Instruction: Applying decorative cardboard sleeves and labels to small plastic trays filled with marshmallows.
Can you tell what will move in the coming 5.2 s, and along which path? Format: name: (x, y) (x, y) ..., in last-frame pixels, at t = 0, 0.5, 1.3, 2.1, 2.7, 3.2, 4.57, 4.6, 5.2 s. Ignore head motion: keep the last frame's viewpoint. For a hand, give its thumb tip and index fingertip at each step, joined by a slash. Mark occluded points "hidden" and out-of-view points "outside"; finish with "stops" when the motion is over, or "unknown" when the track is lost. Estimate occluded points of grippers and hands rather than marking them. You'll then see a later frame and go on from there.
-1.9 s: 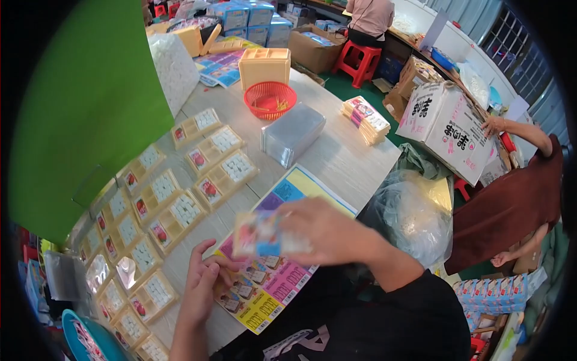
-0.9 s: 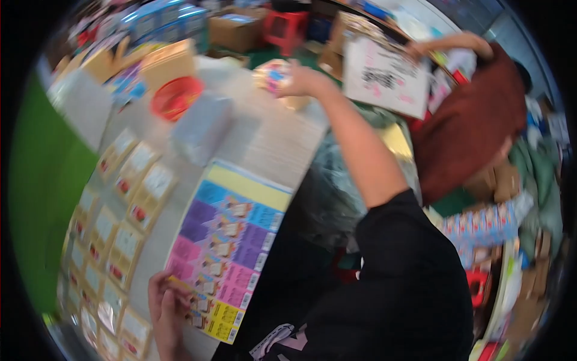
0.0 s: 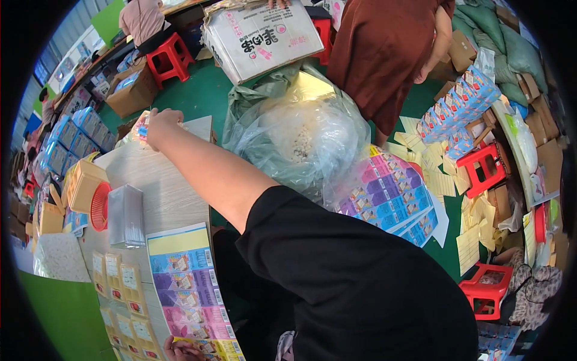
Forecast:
left hand: (174, 349)/(172, 336) (177, 347)/(172, 334) (185, 345)/(180, 332) (200, 337)/(189, 329) (197, 333)/(188, 330) (198, 332)/(188, 330) outside outside outside
right hand: (158, 148)/(157, 109) (165, 156)/(148, 125) (168, 153)/(160, 118) (208, 269)/(186, 265) (238, 277)/(221, 277) (237, 279)/(223, 278) (211, 273)/(208, 267) stops

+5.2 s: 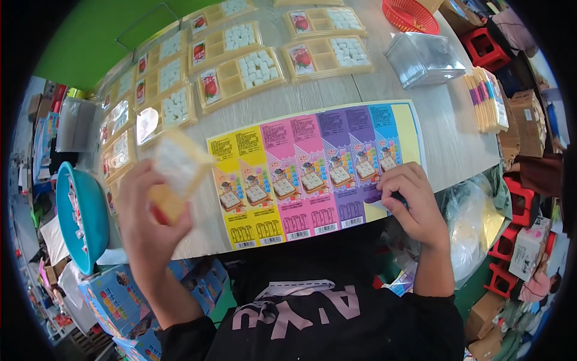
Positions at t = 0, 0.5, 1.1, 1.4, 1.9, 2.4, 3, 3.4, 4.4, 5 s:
yellow marshmallow tray: (176, 176) (290, 173) (291, 173) (284, 176) stops
purple label strip: (365, 165) (365, 160) (508, 103) (234, 166) (250, 176) (259, 179) (273, 176) (273, 179) (277, 179) (288, 174)
left hand: (174, 205)/(158, 179) (283, 201)/(288, 169) (278, 192)/(286, 165) (215, 175)/(239, 140) (222, 146)/(223, 113) (236, 142)/(238, 117) (258, 140)/(247, 125) (260, 142)/(250, 128) (266, 141)/(257, 131) (274, 136)/(264, 123)
right hand: (385, 203)/(390, 198) (397, 183)/(396, 183) (533, 240)/(534, 209) (302, 248)/(305, 237) (279, 265)/(288, 235) (293, 250)/(282, 241) (307, 237)/(295, 235) (305, 241)/(293, 240) (313, 247)/(302, 238) (318, 195)/(304, 165)

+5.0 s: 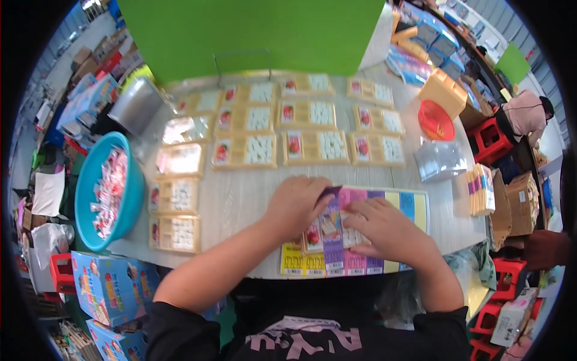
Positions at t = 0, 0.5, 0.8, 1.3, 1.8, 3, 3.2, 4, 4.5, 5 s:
yellow marshmallow tray: (334, 233) (336, 197) (328, 171) (313, 177) (336, 225) (334, 238) (336, 237) (340, 239) (336, 238) (340, 228)
purple label strip: (332, 230) (336, 193) (327, 167) (313, 176) (333, 212) (325, 237) (327, 237) (332, 237) (327, 238) (323, 227)
left hand: (332, 199)/(327, 188) (309, 184)/(301, 149) (302, 165)/(293, 141) (301, 175)/(287, 145) (317, 220)/(307, 197) (310, 242)/(303, 214) (315, 241)/(306, 212) (318, 244)/(313, 216) (312, 237)/(306, 215) (317, 233)/(301, 212)
right hand: (354, 248)/(351, 225) (361, 224)/(360, 196) (352, 200)/(354, 172) (334, 211)/(334, 183) (355, 189)/(361, 156) (330, 216)/(321, 213) (332, 228)/(320, 224) (339, 234)/(329, 233) (334, 236)/(323, 235) (342, 240)/(325, 230)

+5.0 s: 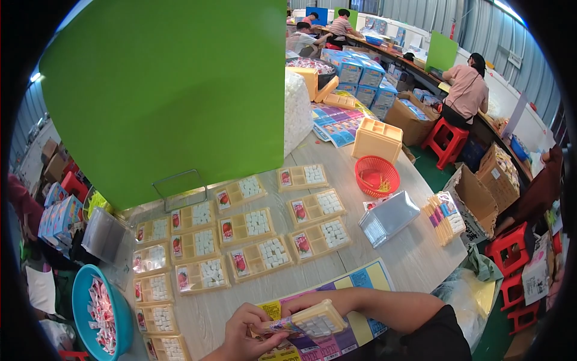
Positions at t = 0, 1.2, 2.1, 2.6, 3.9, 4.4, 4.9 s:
yellow marshmallow tray: (299, 323) (275, 301) (250, 289) (280, 308) (282, 310) (275, 305) (309, 333)
purple label strip: (282, 327) (277, 318) (255, 305) (275, 321) (281, 323) (274, 315) (304, 345)
left hand: (281, 331)/(259, 321) (261, 312)/(248, 301) (241, 303)/(232, 296) (268, 319)/(262, 304) (275, 318)/(281, 310) (265, 306)/(274, 289) (289, 327)/(292, 320)
right hand: (302, 334)/(287, 328) (290, 309)/(276, 303) (290, 305)/(285, 301) (290, 313)/(274, 304) (291, 319)/(282, 310) (318, 296)/(326, 291) (321, 340)/(311, 327)

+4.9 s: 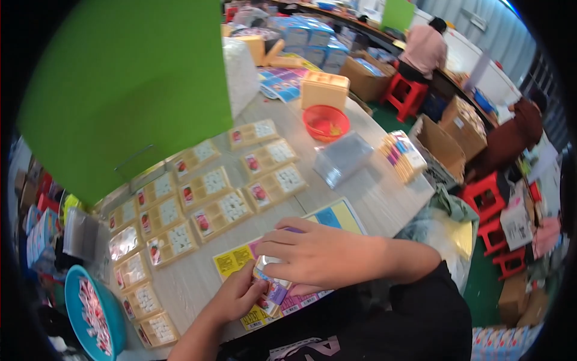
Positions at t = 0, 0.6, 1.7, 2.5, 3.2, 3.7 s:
yellow marshmallow tray: (278, 275) (381, 183) (387, 170) (388, 176) (380, 177) (380, 177)
purple label strip: (275, 289) (390, 190) (386, 175) (382, 175) stops
left hand: (264, 280)/(266, 273) (268, 287)/(266, 274) (273, 291)/(269, 279) (278, 287)/(274, 278) (261, 312)/(256, 287) (262, 313)/(258, 287)
right hand: (294, 284)/(279, 270) (395, 207)/(399, 182) (385, 182)/(396, 175) (387, 186)/(390, 176) (299, 320)/(293, 309) (296, 317)/(291, 311)

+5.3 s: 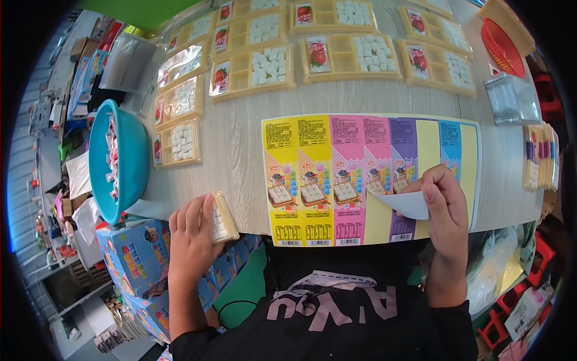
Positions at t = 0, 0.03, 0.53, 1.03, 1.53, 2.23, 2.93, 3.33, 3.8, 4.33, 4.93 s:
yellow marshmallow tray: (215, 219) (215, 220) (227, 198) (301, 180) (304, 178) (314, 180) (319, 176) (320, 176) (321, 176) (302, 206) (302, 206)
pink label strip: (383, 180) (383, 181) (375, 177) (373, 175) (401, 172) (470, 148) (505, 171) (540, 171) (543, 189) (334, 219) (329, 179)
left hand: (219, 237)/(208, 197) (217, 238)/(207, 197) (240, 208)/(218, 161) (319, 208)/(317, 161) (321, 203)/(323, 161) (313, 195)/(328, 154) (318, 192)/(332, 153) (319, 192)/(328, 157) (313, 191)/(321, 155) (318, 224)/(353, 142) (225, 158)/(303, 134)
right hand: (430, 183)/(425, 189) (429, 183)/(424, 189) (419, 188)/(414, 191) (412, 189)/(410, 192) (463, 179)/(453, 181) (538, 204)/(530, 191) (552, 243)/(546, 220) unknown

